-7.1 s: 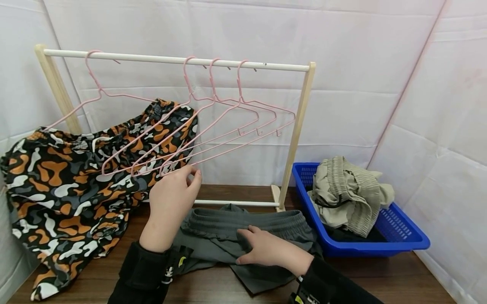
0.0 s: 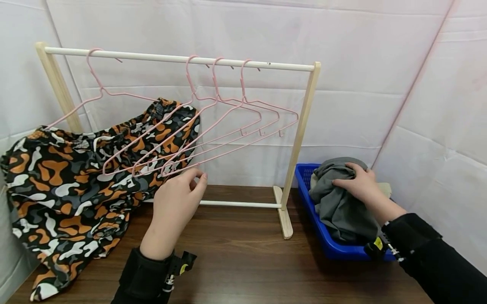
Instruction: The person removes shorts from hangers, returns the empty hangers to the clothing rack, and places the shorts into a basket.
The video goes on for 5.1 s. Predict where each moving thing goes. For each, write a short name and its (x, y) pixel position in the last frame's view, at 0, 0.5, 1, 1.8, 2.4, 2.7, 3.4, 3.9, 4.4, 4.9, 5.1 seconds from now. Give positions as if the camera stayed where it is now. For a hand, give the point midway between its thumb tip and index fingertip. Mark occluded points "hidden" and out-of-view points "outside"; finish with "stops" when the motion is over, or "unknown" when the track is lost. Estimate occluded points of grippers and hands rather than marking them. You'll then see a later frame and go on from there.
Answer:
left hand: (210, 177) (210, 178) (208, 178) (203, 173) (188, 163) (163, 159) (117, 163) (93, 160) (83, 152) (71, 149) (68, 147)
right hand: (339, 170) (331, 191) (333, 198) (313, 180) (287, 178) (283, 180) (280, 192) (276, 196) (274, 201) stops

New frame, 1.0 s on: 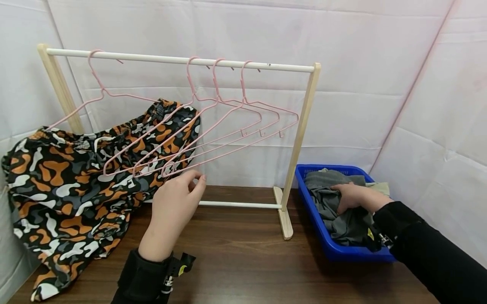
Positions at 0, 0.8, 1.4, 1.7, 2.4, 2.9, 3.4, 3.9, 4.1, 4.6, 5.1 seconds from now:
dark gray shorts: (345, 209) (344, 211) (355, 205) stops
left hand: (208, 179) (203, 173) (188, 164) (164, 159) (117, 164) (94, 161) (84, 153) (72, 149) (69, 148) (58, 148) (58, 144)
right hand: (333, 199) (313, 181) (287, 179) (283, 180) (280, 193) (276, 197) (274, 202) (273, 204) (273, 205) (273, 207) (270, 210)

